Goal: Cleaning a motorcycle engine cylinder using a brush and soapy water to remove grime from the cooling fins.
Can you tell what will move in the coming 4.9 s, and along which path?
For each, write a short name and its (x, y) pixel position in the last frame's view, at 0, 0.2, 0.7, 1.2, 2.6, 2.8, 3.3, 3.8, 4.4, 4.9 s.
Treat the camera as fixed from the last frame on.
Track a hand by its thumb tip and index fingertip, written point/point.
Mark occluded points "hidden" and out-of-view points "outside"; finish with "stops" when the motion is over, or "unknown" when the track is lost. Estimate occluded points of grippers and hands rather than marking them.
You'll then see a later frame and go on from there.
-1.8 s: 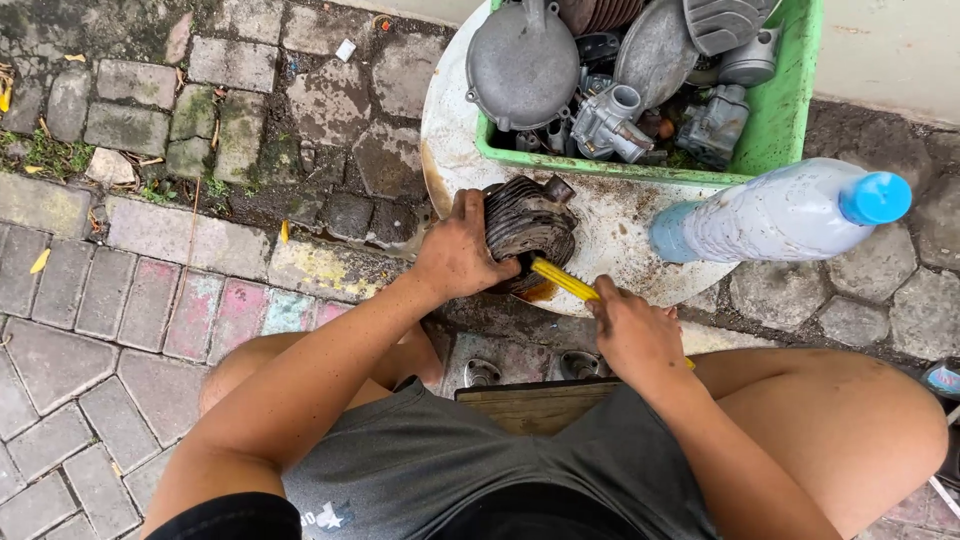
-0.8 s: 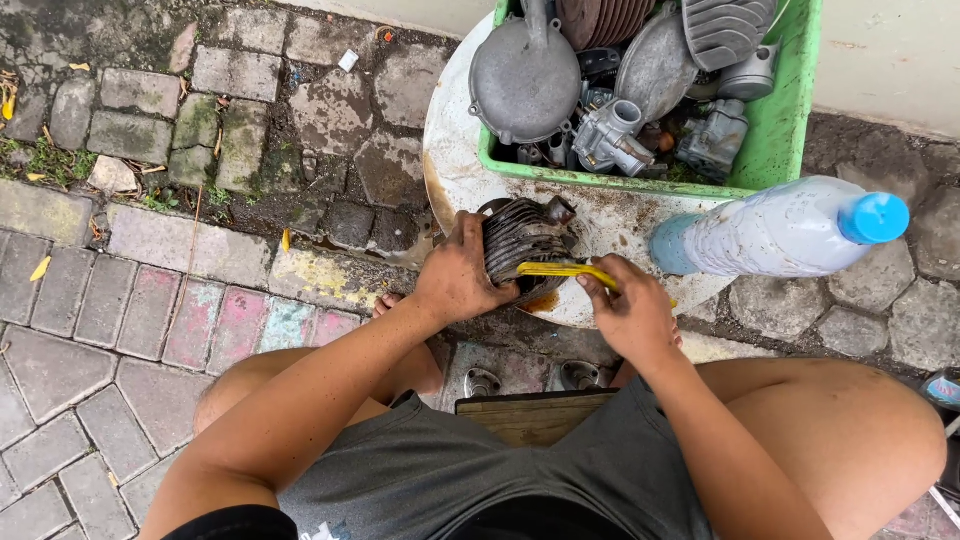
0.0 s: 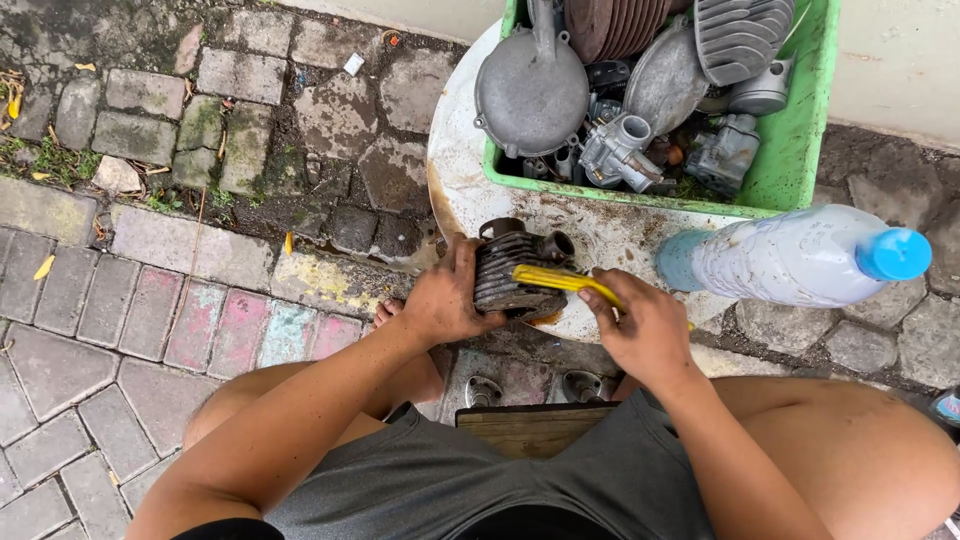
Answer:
dark finned engine cylinder: (518, 264) (524, 278) (531, 276) (514, 275) (552, 291) (546, 290) (549, 275) (548, 299) stops
yellow-handled scrub brush: (588, 285) (597, 295) (595, 302) (608, 302) (610, 339) (627, 334) (612, 315) (566, 334) (587, 314) (617, 319)
left hand: (504, 318)/(480, 242) (507, 326)/(491, 253) (515, 326)/(501, 253) (498, 318)/(482, 246) (520, 337)/(526, 259) (525, 327)/(530, 248) (537, 323)/(529, 248) (527, 341)/(537, 265) stops
right hand: (590, 291)/(589, 286) (600, 305)/(602, 299) (598, 317)/(595, 314) (602, 314)/(601, 315) (628, 362)/(627, 342) (639, 352)/(635, 327) (629, 328)/(618, 315) (599, 361)/(579, 340) (611, 333)/(595, 316) (635, 334)/(622, 318)

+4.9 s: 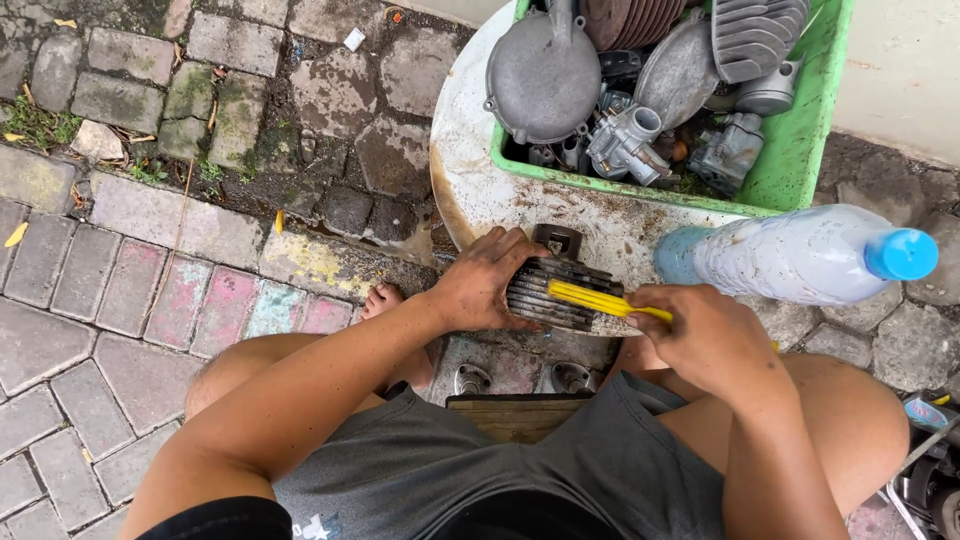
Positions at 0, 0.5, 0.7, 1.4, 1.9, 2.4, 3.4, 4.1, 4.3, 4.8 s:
yellow-handled scrub brush: (624, 307) (578, 310) (625, 318) (630, 328) (626, 302) (627, 305) (617, 332) (595, 325) (629, 325) (587, 313)
right hand: (642, 322)/(628, 307) (600, 329)/(587, 307) (650, 336)/(639, 313) (651, 346)/(641, 319) (636, 321)/(624, 306) (637, 326)/(623, 311) (633, 350)/(620, 324) (615, 340)/(598, 319) (651, 344)/(643, 325) (608, 338)/(595, 319)

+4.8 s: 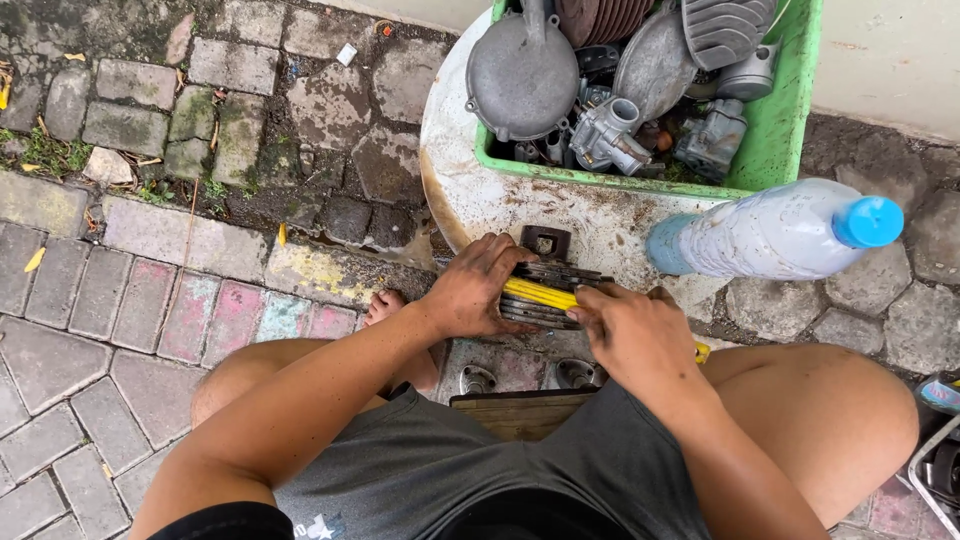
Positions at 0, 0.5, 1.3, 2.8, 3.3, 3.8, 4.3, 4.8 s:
dark finned engine cylinder: (549, 283) (548, 288) (539, 290) stops
yellow-handled scrub brush: (570, 301) (609, 322) (568, 317) (575, 341) (548, 322) (561, 321) (532, 315) (567, 331)
left hand: (527, 327)/(530, 257) (517, 329)/(535, 256) (523, 329)/(530, 258) (511, 340)/(523, 269) stops
right hand: (592, 325)/(579, 308) (630, 339)/(619, 316) (609, 337)/(606, 346) (583, 355)/(603, 355) (555, 337)/(565, 330) (565, 342)/(583, 344) (537, 329)/(541, 315) (574, 350)/(594, 348)

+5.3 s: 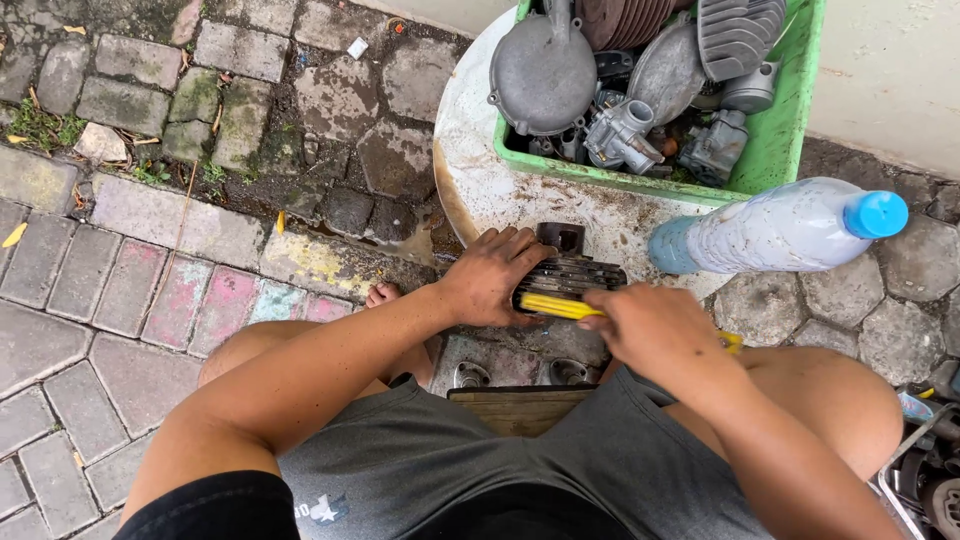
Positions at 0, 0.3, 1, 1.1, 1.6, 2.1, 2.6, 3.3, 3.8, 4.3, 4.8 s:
dark finned engine cylinder: (564, 280) (568, 279) (571, 272) (571, 272) (566, 278) (564, 276) (562, 275) (577, 248) (576, 250) (577, 244) (579, 252)
yellow-handled scrub brush: (585, 310) (611, 310) (595, 296) (599, 295) (633, 267) (616, 279) (608, 278) (623, 253) (613, 256) (609, 274) (639, 246)
left hand: (528, 324)/(549, 254) (541, 319)/(556, 248) (540, 318)/(555, 249) (540, 318)/(555, 249) (532, 311)/(553, 247) (538, 300)/(539, 217) (557, 296)/(529, 295) (581, 257)/(549, 248) (576, 278)/(542, 254) (559, 264)/(549, 246) (568, 238)/(563, 228)
right hand: (600, 329)/(593, 314) (625, 327)/(618, 310) (611, 314)/(598, 291) (620, 313)/(597, 282) (636, 287)/(640, 268) (590, 303)/(613, 274) (583, 297)/(602, 286) (599, 270)/(613, 247) (629, 287)/(615, 251) (622, 292)/(610, 269) (660, 291)/(644, 255)

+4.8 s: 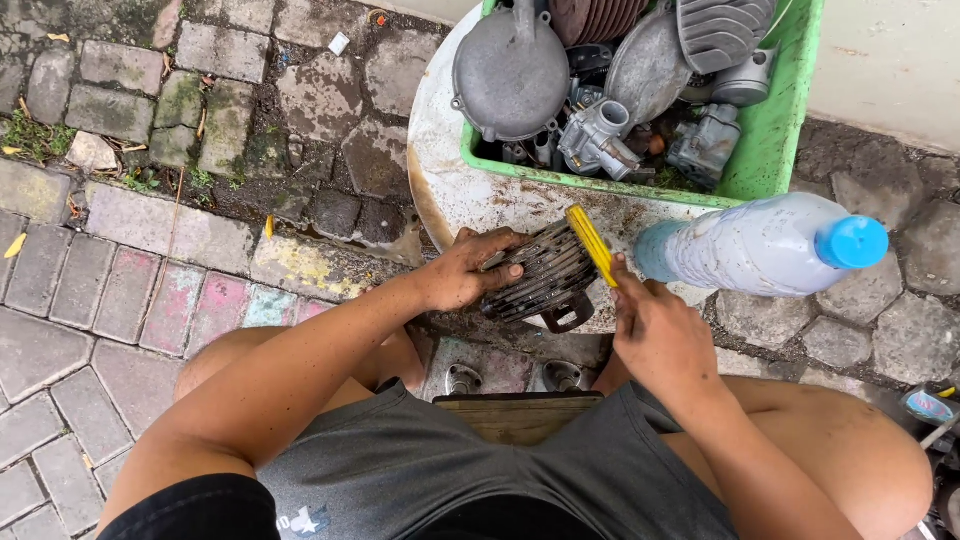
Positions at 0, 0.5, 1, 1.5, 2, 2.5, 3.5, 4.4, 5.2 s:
yellow-handled scrub brush: (606, 267) (580, 285) (594, 273) (593, 280) (573, 293) (586, 285) (579, 291) (599, 275) (586, 289)
left hand: (524, 264)/(526, 248) (518, 267)/(526, 250) (515, 264)/(521, 255) (518, 266)/(526, 254) (519, 266)/(527, 256) (513, 268)/(522, 253) (515, 273)/(519, 243) (513, 281)/(521, 253) (514, 350)/(504, 255)
right hand: (628, 316)/(613, 276) (611, 332)/(590, 290) (610, 312)/(600, 282) (617, 318)/(603, 287) (601, 334)/(584, 295) (608, 330)/(596, 291) (598, 329)/(591, 283) (614, 311)/(608, 280) (600, 325)/(599, 287)

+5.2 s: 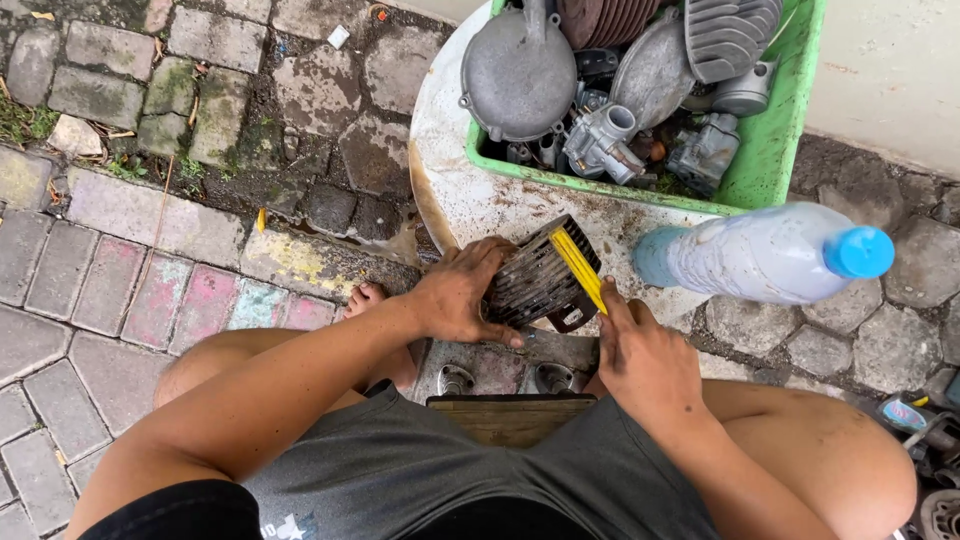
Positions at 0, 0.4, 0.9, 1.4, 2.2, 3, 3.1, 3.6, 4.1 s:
yellow-handled scrub brush: (593, 289) (544, 326) (568, 309) (514, 341) (532, 337) (591, 292) (589, 292) (591, 289) (563, 305)
left hand: (521, 349)/(510, 253) (507, 335)/(502, 250) (502, 335)/(501, 253) (501, 347)/(496, 249) (501, 340)/(497, 260) (505, 337)/(502, 253) stops
right hand: (607, 326)/(605, 288) (559, 368)/(553, 320) (572, 357)/(582, 305) (543, 391)/(522, 335) (550, 372)/(542, 331) (602, 324)/(598, 299) (601, 329)/(596, 302) (602, 324)/(598, 292) (581, 338)/(572, 318)

